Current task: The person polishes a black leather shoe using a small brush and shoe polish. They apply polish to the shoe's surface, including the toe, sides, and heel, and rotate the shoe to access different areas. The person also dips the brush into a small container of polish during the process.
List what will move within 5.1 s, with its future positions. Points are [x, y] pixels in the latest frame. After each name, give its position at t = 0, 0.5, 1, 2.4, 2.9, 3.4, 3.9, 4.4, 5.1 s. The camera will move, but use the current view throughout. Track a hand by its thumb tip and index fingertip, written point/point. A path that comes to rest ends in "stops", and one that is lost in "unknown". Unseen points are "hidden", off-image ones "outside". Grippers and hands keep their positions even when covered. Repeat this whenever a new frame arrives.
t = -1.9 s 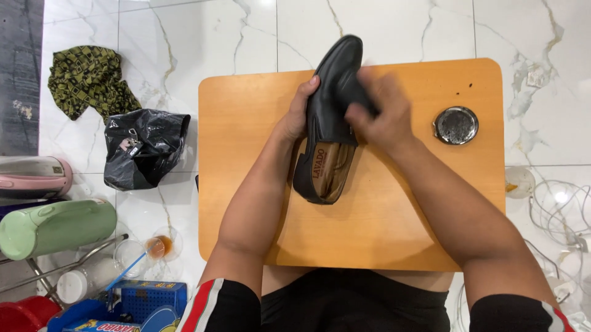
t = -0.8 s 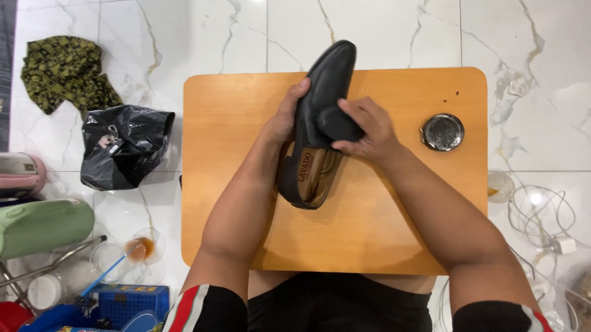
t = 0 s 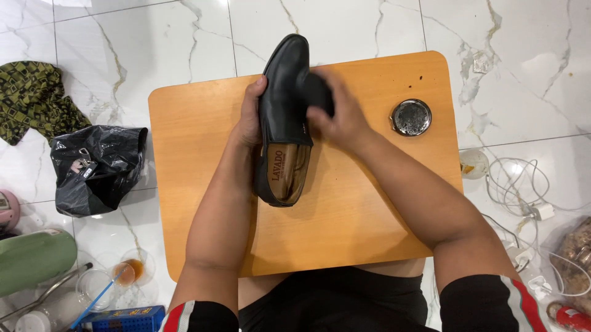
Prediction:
black leather shoe: [284, 122] [285, 123] [285, 127] [295, 140] [287, 123] [275, 100] [276, 95] [277, 98] [294, 127]
black shoe brush: [316, 94] [327, 70] [335, 72] [338, 79] [322, 86] [306, 95] [310, 98] [311, 96] [329, 87]
left hand: [263, 78]/[302, 85] [267, 80]/[305, 85] [268, 72]/[306, 81] [290, 96]/[306, 84] [274, 75]/[282, 60] [238, 60]/[245, 46] [235, 67]/[246, 60] [235, 62]/[249, 61] [288, 88]/[291, 69]
right hand: [305, 114]/[319, 67] [318, 90]/[341, 49] [320, 91]/[349, 51] [348, 80]/[329, 75] [328, 87]/[322, 65] [312, 104]/[304, 74] [315, 104]/[304, 83] [316, 102]/[307, 92] [335, 86]/[322, 83]

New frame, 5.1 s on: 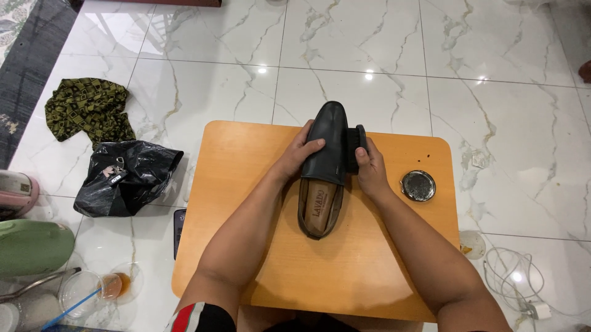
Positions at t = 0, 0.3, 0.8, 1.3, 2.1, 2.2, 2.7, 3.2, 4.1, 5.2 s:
black leather shoe: [324, 171] [323, 182] [324, 167] [322, 164] [320, 175] [320, 176] [320, 176] [321, 178] [319, 161] [334, 163]
left hand: [327, 139]/[330, 127] [329, 154]/[336, 138] [324, 138]/[325, 117] [317, 134]/[323, 116] [326, 144]/[334, 137] [326, 144]/[334, 137] [326, 143]/[332, 138] [332, 146]/[336, 140] [313, 124]/[317, 119] [325, 128]/[322, 121]
right hand: [361, 147]/[350, 144] [374, 152]/[359, 146] [369, 146]/[349, 139] [367, 146]/[348, 140] [372, 145]/[351, 140] [374, 144]/[351, 141] [374, 144]/[352, 144] [377, 144]/[366, 133] [360, 147]/[352, 130] [372, 143]/[356, 130]

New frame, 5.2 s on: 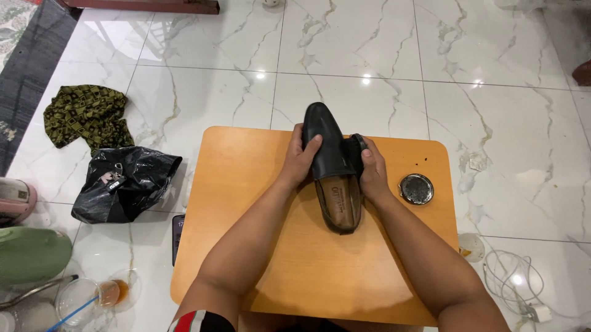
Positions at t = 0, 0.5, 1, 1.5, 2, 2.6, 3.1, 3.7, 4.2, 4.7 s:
black leather shoe: [331, 168] [322, 160] [322, 159] [330, 172] [330, 171] [332, 170] [333, 172] [332, 181] [336, 180] [331, 172]
black shoe brush: [356, 153] [348, 156] [348, 155] [358, 152] [360, 151] [362, 150] [362, 150] [371, 147] [378, 139] [366, 151]
left hand: [322, 134]/[319, 127] [308, 125]/[310, 122] [309, 126]/[309, 120] [319, 138]/[321, 126] [321, 134]/[324, 126] [322, 133]/[314, 116] [322, 136]/[322, 129] [336, 157]/[343, 138] [318, 175]/[344, 139] [339, 161]/[343, 134]
right hand: [369, 148]/[353, 136] [361, 152]/[350, 138] [361, 150]/[350, 136] [371, 146]/[351, 138] [372, 145]/[352, 140] [372, 143]/[352, 138] [375, 143]/[356, 141] [388, 143]/[369, 138] [384, 140]/[388, 124] [383, 145]/[381, 123]

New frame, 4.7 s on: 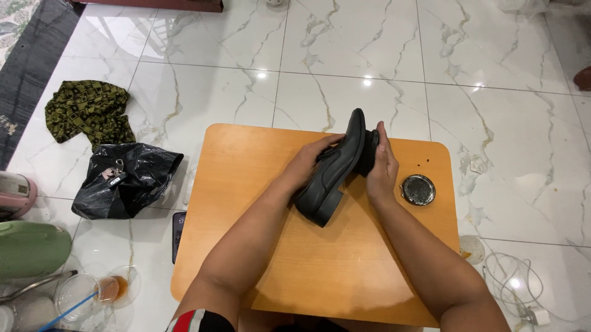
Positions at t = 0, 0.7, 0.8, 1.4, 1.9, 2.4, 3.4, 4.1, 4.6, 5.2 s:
black leather shoe: [332, 172] [322, 152] [320, 153] [273, 187] [265, 194] [321, 214] [332, 206] [320, 203] stops
black shoe brush: [368, 151] [347, 153] [345, 155] [331, 139] [289, 97] [374, 160] [356, 158] [354, 169] [355, 161] [356, 162]
left hand: [341, 161]/[346, 134] [328, 148]/[320, 110] [328, 146]/[319, 111] [270, 187]/[262, 159] [253, 187]/[247, 176] [326, 181]/[311, 165] [324, 155]/[336, 134] [327, 157]/[342, 138] stops
right hand: [385, 146]/[384, 124] [351, 156]/[355, 131] [348, 155]/[352, 130] [333, 129]/[330, 117] [288, 108]/[282, 112] [388, 149]/[377, 146] [367, 160]/[363, 148] [356, 177]/[359, 158] stops

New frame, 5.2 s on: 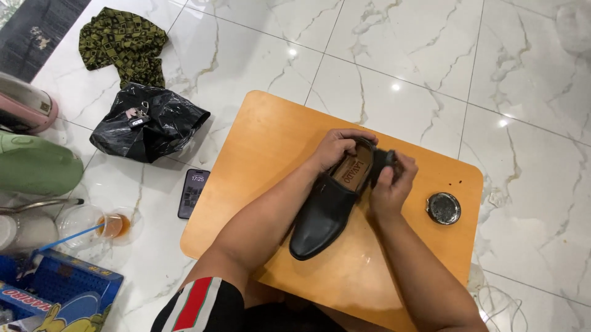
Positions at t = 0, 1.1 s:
black shoe brush: [382, 166] [356, 196]
right hand: [380, 181]/[389, 162] [355, 196]/[366, 175]

